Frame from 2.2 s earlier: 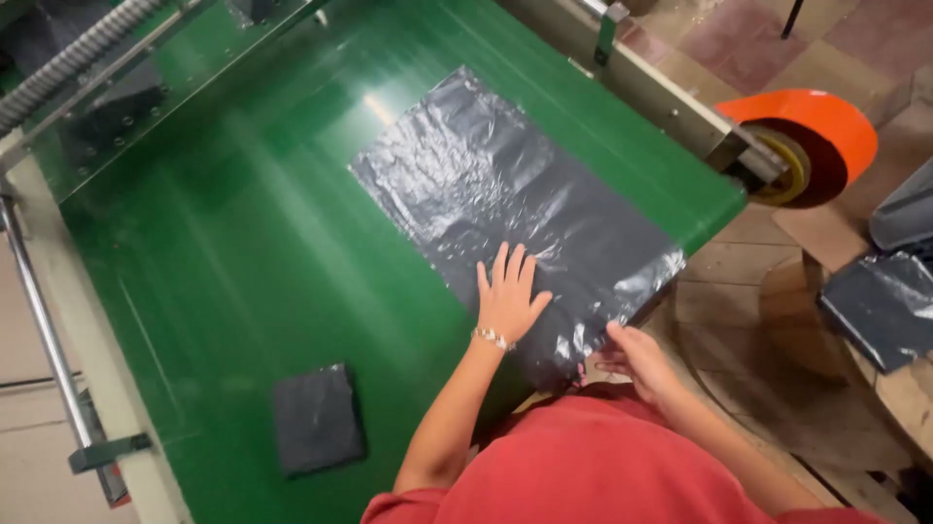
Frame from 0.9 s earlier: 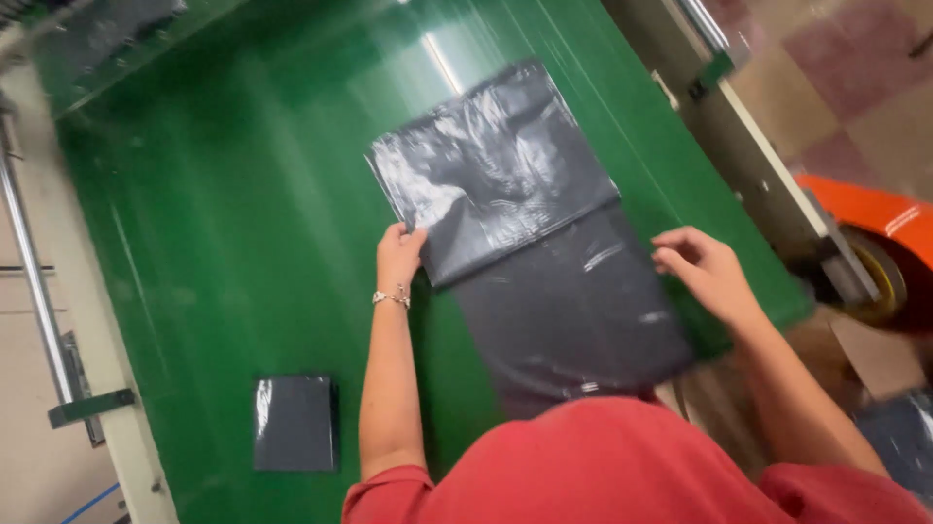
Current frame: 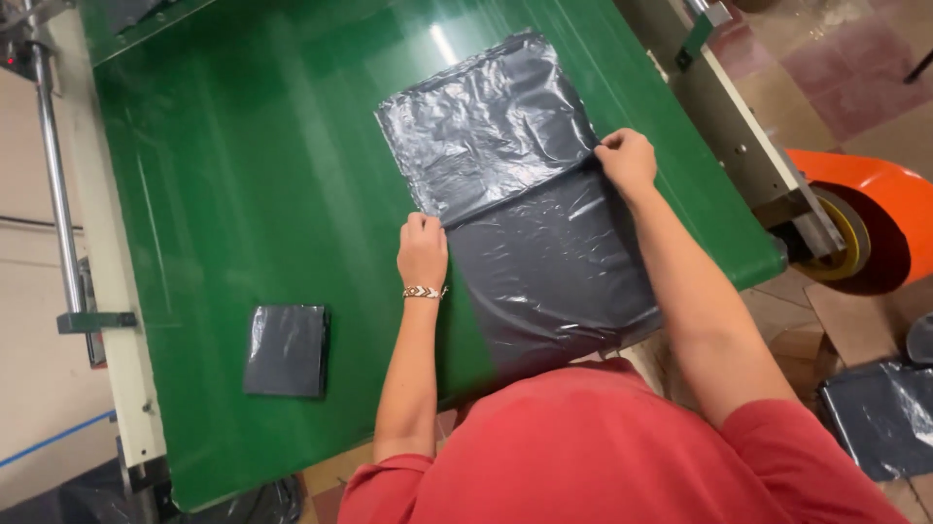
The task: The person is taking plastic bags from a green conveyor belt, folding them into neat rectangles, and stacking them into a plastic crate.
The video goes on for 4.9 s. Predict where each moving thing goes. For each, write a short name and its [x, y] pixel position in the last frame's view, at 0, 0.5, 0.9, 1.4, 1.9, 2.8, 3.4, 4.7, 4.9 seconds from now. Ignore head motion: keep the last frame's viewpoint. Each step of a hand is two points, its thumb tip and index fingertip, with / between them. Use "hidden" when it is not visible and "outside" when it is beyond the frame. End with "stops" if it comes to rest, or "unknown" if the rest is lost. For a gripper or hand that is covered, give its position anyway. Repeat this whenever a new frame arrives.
black plastic bag: [522, 204] [547, 234] [547, 236] [549, 247] [552, 247] [556, 265] [548, 208] [537, 230] [552, 225]
left hand: [441, 233]/[435, 233] [465, 274]/[461, 281] [471, 292]/[469, 301] [478, 309]/[475, 316] [473, 303]/[472, 313] [504, 309]/[502, 301] [469, 204]/[452, 186] [493, 294]/[466, 269] [503, 295]/[497, 298]
right hand: [600, 151]/[602, 148] [642, 219]/[647, 214] [653, 242]/[656, 236] [658, 256]/[660, 250] [651, 238]/[653, 233] [669, 373]/[658, 379] [573, 123]/[565, 87] [619, 242]/[605, 231] [538, 303]/[513, 262]

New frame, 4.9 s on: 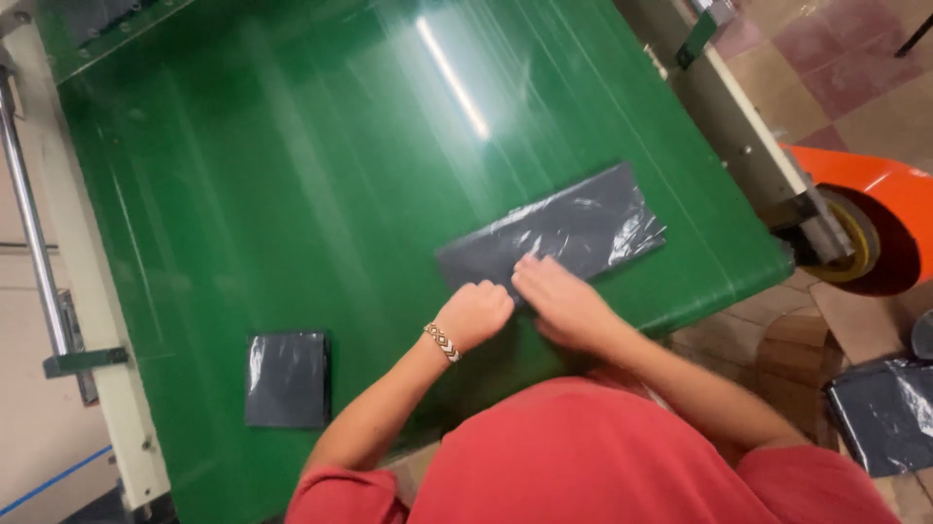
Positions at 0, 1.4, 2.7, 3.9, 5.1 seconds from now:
black plastic bag: [554, 236] [327, 347] outside outside hidden
folded black plastic bag: [287, 380] [287, 380] outside hidden hidden
black plastic bag: hidden hidden [527, 191] [527, 191] [458, 153]
left hand: [506, 307]/[500, 310] [296, 354]/[276, 351] [612, 522]/[617, 521] [579, 428]/[575, 404] [441, 265]/[442, 253]
right hand: [542, 313]/[515, 275] [380, 346]/[395, 310] outside/[632, 514] [741, 395]/[768, 373] [638, 164]/[621, 179]

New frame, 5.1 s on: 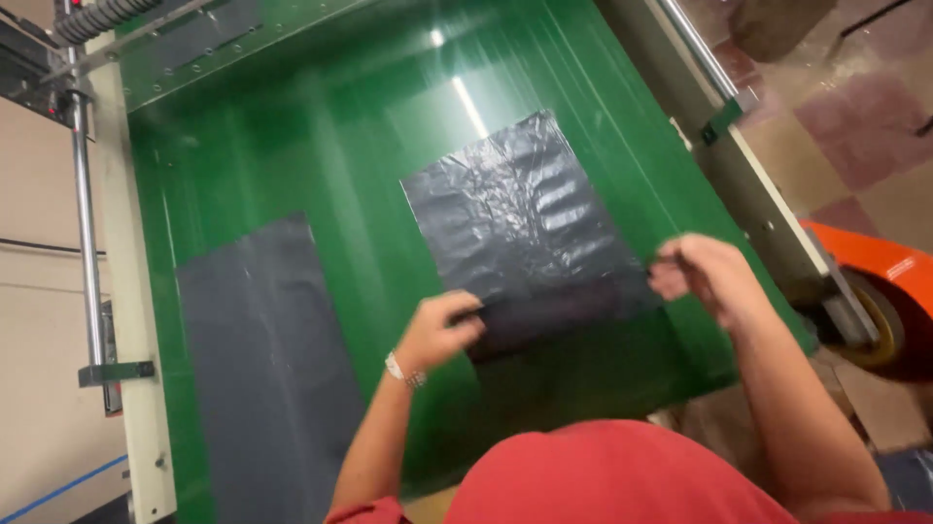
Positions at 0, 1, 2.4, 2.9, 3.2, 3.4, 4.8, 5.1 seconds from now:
black plastic bag: [525, 240] [516, 189] [527, 234] [552, 271] stops
black plastic bag: [270, 371] [270, 371] [270, 371] [270, 371] [270, 371] [270, 371] [306, 301] [318, 299]
left hand: [478, 324]/[481, 313] [471, 199]/[492, 202] [485, 298]/[478, 305] [491, 260]/[506, 281] [522, 262]/[507, 264] [517, 279]/[491, 270] [177, 273]/[190, 275] [215, 268]/[210, 262]
right hand: [681, 245]/[661, 255] [533, 139]/[530, 122] [518, 285]/[503, 242] [582, 310]/[571, 310] [595, 286]/[586, 280] [614, 292]/[618, 280] [307, 243]/[316, 242] [307, 230]/[304, 204]

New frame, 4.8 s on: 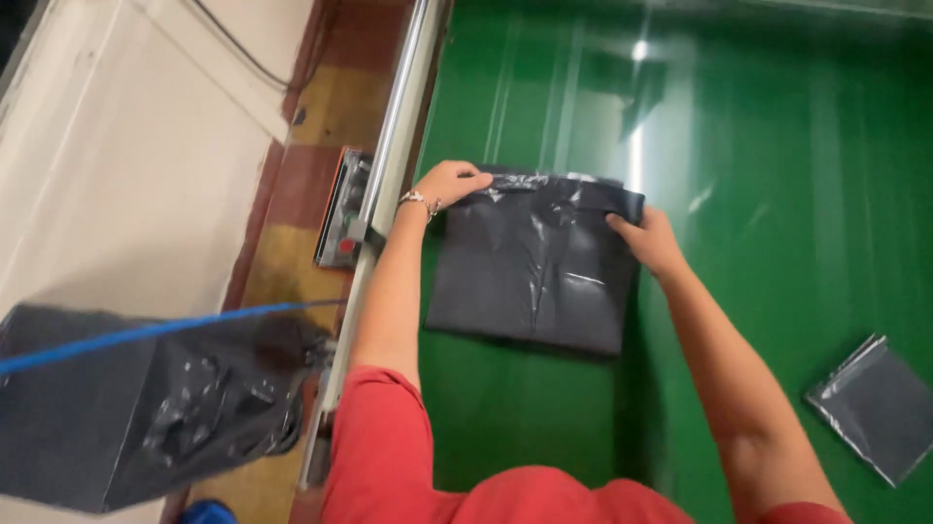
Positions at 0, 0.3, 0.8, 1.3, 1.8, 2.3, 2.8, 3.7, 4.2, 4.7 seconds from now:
black plastic bag: [875, 409] [875, 409] [875, 409] [875, 409] [875, 409] [875, 409] [875, 409] [875, 409] [875, 409] [924, 446]
black plastic bag: [534, 262] [529, 265] [527, 258] [515, 291] [528, 290] [548, 287] [540, 278] [541, 308] [585, 314] [796, 367]
left hand: [494, 179]/[485, 183] [484, 183]/[477, 173] [501, 220]/[524, 237] [429, 249]/[431, 246] [530, 257]/[539, 242] [544, 296]/[536, 258] [489, 324]/[485, 322] [528, 298]/[514, 303] [635, 359]/[625, 345] [869, 369]/[839, 364]
right hand: [608, 217]/[613, 220] [602, 201]/[617, 174] [593, 197]/[602, 185] [585, 339]/[581, 332] [602, 268]/[612, 255] [519, 277]/[531, 239] [558, 302]/[571, 261] [580, 328]/[567, 331] [658, 378]/[663, 353] [924, 439]/outside

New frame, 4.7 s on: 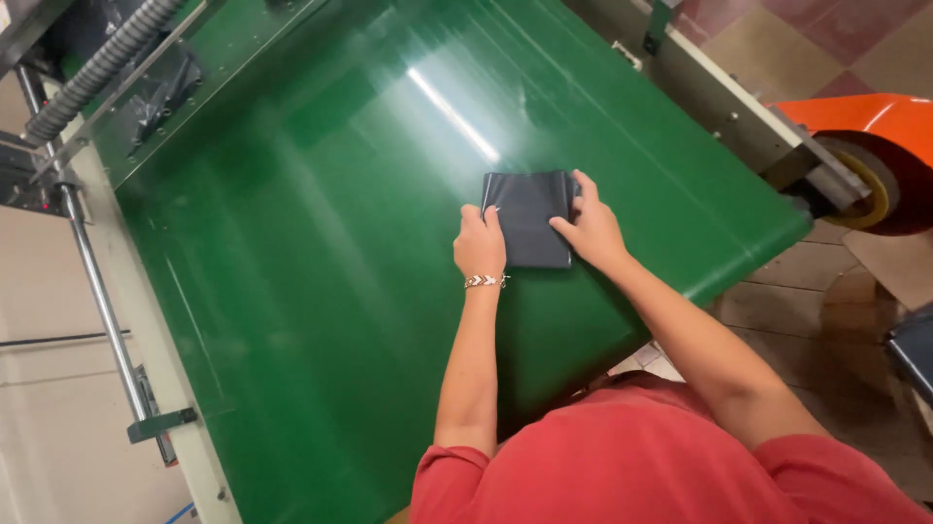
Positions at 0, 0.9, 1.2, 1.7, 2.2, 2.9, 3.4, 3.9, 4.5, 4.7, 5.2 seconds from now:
black plastic bag: [552, 227] [597, 243] [684, 415] hidden hidden hidden hidden hidden hidden hidden hidden
black plastic bag: [528, 218] [596, 238] [690, 413] outside outside outside outside outside outside outside hidden
left hand: [493, 208]/[482, 219] [579, 250]/[571, 243] [686, 407]/[683, 404] outside/[879, 470] outside outside outside outside outside outside [845, 518]/[837, 514]
right hand: [553, 222]/[577, 172] [594, 262]/[611, 169] [711, 426]/[701, 391] outside outside outside outside outside outside outside outside

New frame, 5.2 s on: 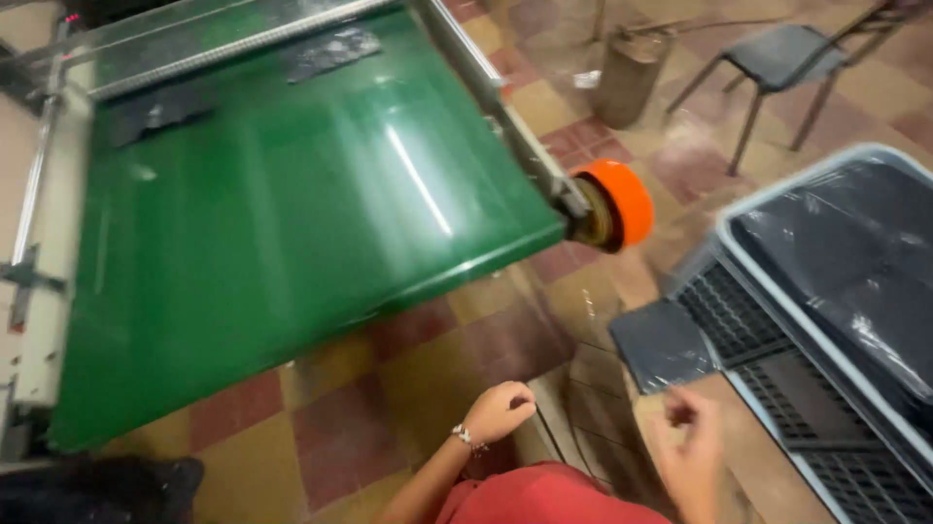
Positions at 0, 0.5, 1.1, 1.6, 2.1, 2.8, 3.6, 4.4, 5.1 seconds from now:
black plastic bag: [332, 54] [332, 54] [332, 54] [351, 143] [366, 125] [391, 166] [370, 152] [371, 154] [360, 149]
left hand: [530, 406]/[531, 411] [393, 398]/[377, 364] [381, 332]/[374, 289] [376, 313]/[371, 284] [335, 190]/[337, 186] [320, 131]/[309, 129] [303, 186]/[319, 187] [361, 191]/[339, 165] [344, 178]/[367, 213]
right hand: [660, 414]/[674, 391] [399, 380]/[401, 334] [451, 305]/[433, 253] [478, 287]/[464, 256] [426, 149]/[424, 145] [403, 130]/[400, 111] [424, 164]/[413, 156] [402, 152]/[410, 127] [401, 227]/[410, 241]

